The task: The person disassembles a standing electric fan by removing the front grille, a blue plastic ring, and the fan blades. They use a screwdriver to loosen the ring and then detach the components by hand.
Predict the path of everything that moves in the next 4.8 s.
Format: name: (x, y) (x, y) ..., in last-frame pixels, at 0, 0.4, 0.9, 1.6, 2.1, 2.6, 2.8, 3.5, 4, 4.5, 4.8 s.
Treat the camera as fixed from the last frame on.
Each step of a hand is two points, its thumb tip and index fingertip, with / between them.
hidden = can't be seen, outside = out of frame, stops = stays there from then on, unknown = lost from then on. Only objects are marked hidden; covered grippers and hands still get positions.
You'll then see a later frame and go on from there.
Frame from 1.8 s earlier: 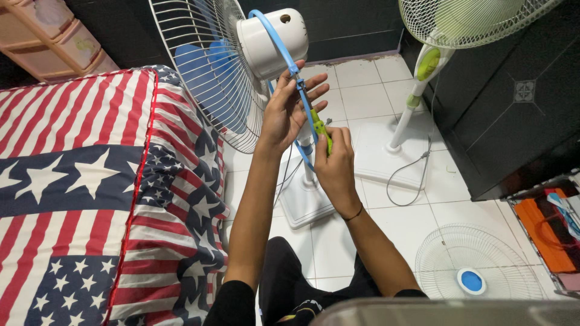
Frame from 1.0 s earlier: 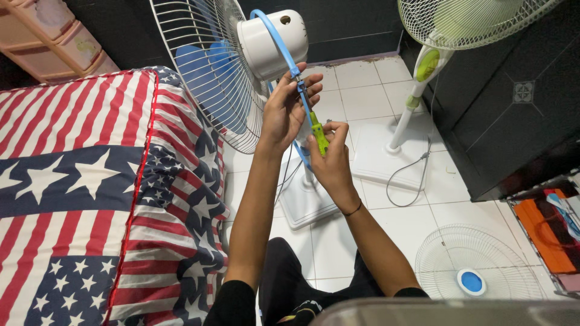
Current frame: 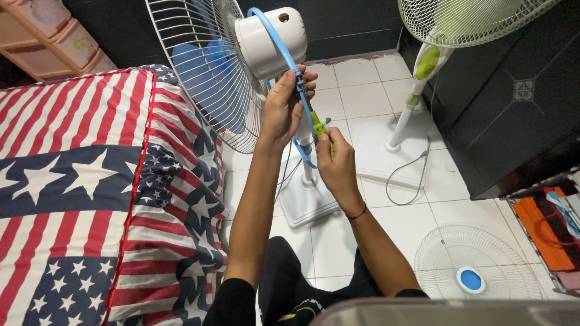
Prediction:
right hand: (320, 135)/(317, 139) (313, 139)/(321, 134) (314, 140)/(322, 134) (310, 136)/(321, 128) (312, 133)/(314, 136) (317, 144)/(329, 137) (315, 143)/(325, 138) (321, 140)/(313, 143) (316, 144)/(325, 138) stops

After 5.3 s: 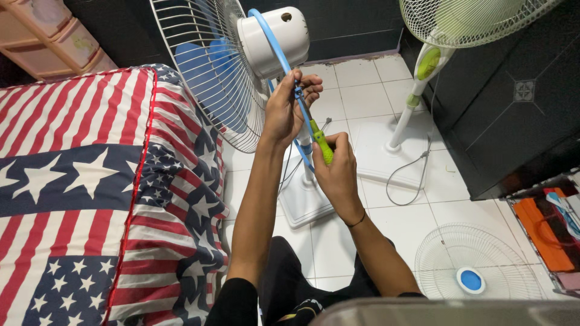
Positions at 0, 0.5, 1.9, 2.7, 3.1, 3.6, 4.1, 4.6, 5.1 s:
blue plastic fan ring: (298, 92) (299, 93) (314, 168) (307, 158) (302, 155) (298, 162) (266, 104) (250, 120) (287, 181)
green-handled screwdriver: (316, 129) (316, 131) (343, 107) (318, 75) (326, 69) (321, 92) (303, 133) (298, 208) (354, 241)
left hand: (289, 73)/(299, 78) (287, 73)/(299, 78) (287, 75)/(301, 64) (293, 64)/(307, 69) (285, 32)/(295, 39) unknown
right hand: (315, 144)/(327, 142) (308, 139)/(314, 143) (326, 107)/(333, 118) (299, 75)/(300, 66) (301, 67)/(305, 54) (298, 88)/(300, 81) (280, 125)/(286, 116) (281, 195)/(290, 187) (336, 232)/(345, 221)

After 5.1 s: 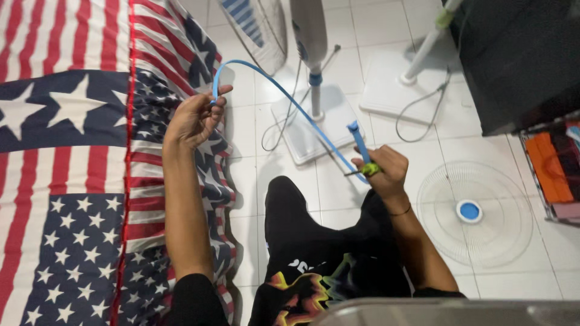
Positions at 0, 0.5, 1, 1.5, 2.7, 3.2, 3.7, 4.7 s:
blue plastic fan ring: (297, 107) (332, 149) (357, 159) (360, 157) (362, 178) (364, 172) (361, 170) (403, 185)
green-handled screwdriver: (367, 169) (417, 170) (449, 175) (406, 184) (383, 238) (390, 257) (421, 243) (407, 251)
left hand: (211, 94)/(226, 89) (250, 140)/(262, 132) (278, 142)/(285, 131) (341, 130)/(349, 117) (351, 229)/(357, 215) (361, 220)/(368, 207) (383, 226)/(390, 214) (350, 223)/(358, 207)
right hand: (349, 160)/(359, 149) (398, 161)/(409, 150) (434, 171)/(446, 161) (401, 190)/(407, 183) (388, 247)/(389, 234) (386, 264)/(399, 245) (413, 249)/(413, 247) (401, 259)/(407, 254)

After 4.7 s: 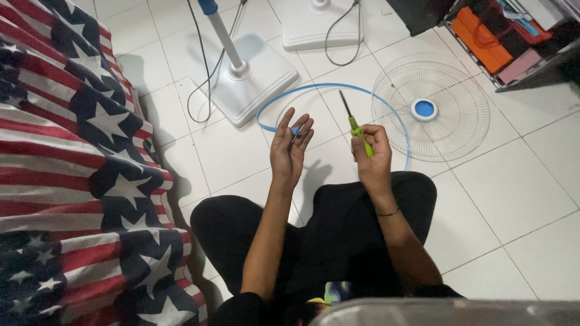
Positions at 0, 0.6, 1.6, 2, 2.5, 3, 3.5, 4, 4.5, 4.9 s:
blue plastic fan ring: (340, 85) (340, 85) (317, 79) (319, 77) (329, 73) stops
green-handled screwdriver: (354, 126) (326, 149) (301, 169) (294, 167) (327, 137) (337, 144) (380, 127) (445, 100) (432, 96) (445, 93)
left hand: (288, 128)/(292, 110) (286, 131)/(288, 114) (279, 153)/(285, 142) (283, 174)/(288, 162) (292, 148)/(293, 136) (297, 127)/(326, 118) (344, 119)/(360, 121) (363, 155)/(367, 140) (374, 130)/(367, 126) (361, 139)/(357, 137)
right hand: (351, 137)/(356, 132) (323, 161)/(329, 150) (296, 172)/(298, 165) (287, 163)/(290, 161) (309, 143)/(309, 144) (324, 145)/(324, 141) (371, 126)/(374, 126) (432, 93)/(433, 99) (423, 95)/(427, 101) (433, 83)/(432, 93)

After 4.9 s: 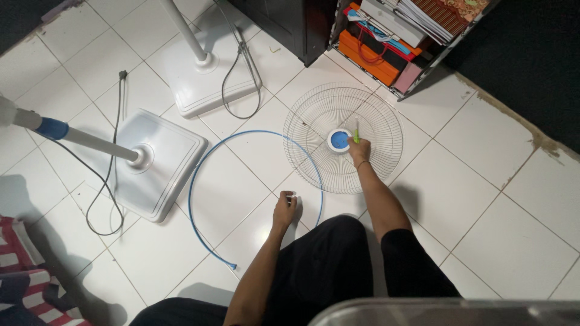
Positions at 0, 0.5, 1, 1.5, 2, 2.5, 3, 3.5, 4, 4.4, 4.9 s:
blue plastic fan ring: (238, 133) (238, 133) (250, 136) (238, 130) outside (361, 75) (357, 88) (352, 88) (343, 94) stops
green-handled screwdriver: (356, 135) (320, 187) (317, 211) (303, 217) (357, 167) (437, 178) (429, 181) (392, 190) (382, 198) (384, 198) (318, 191)
left hand: (295, 196)/(291, 193) (253, 213)/(243, 212) (218, 261)/(201, 270) (209, 259)/(205, 262) (249, 209)/(242, 206) (289, 181)/(280, 181) (305, 182)/(294, 179) (299, 201)/(289, 189) (329, 218)/(333, 201) (290, 214)/(296, 198) (229, 239)/(228, 224)
right hand: (343, 129)/(345, 136) (313, 190)/(321, 193) (318, 212)/(335, 206) (300, 223)/(308, 219) (350, 172)/(358, 171) (430, 178)/(428, 186) (421, 178)/(420, 185) (391, 187)/(392, 169) (383, 192)/(383, 189) (389, 196)/(387, 187) (313, 194)/(316, 189)

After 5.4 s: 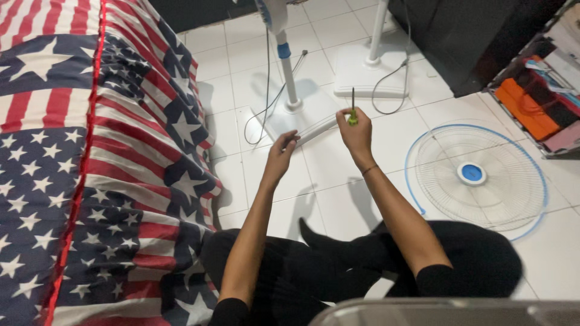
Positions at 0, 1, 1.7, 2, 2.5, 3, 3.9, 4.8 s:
green-handled screwdriver: (353, 113) outside outside outside outside outside outside (348, 92)
white standing fan with blue blades: (285, 59) (285, 59) outside outside outside outside outside outside
left hand: (293, 142)/(296, 132) outside outside outside outside outside outside outside
right hand: (340, 113)/(342, 115) outside outside outside outside outside outside (340, 94)/(349, 84)

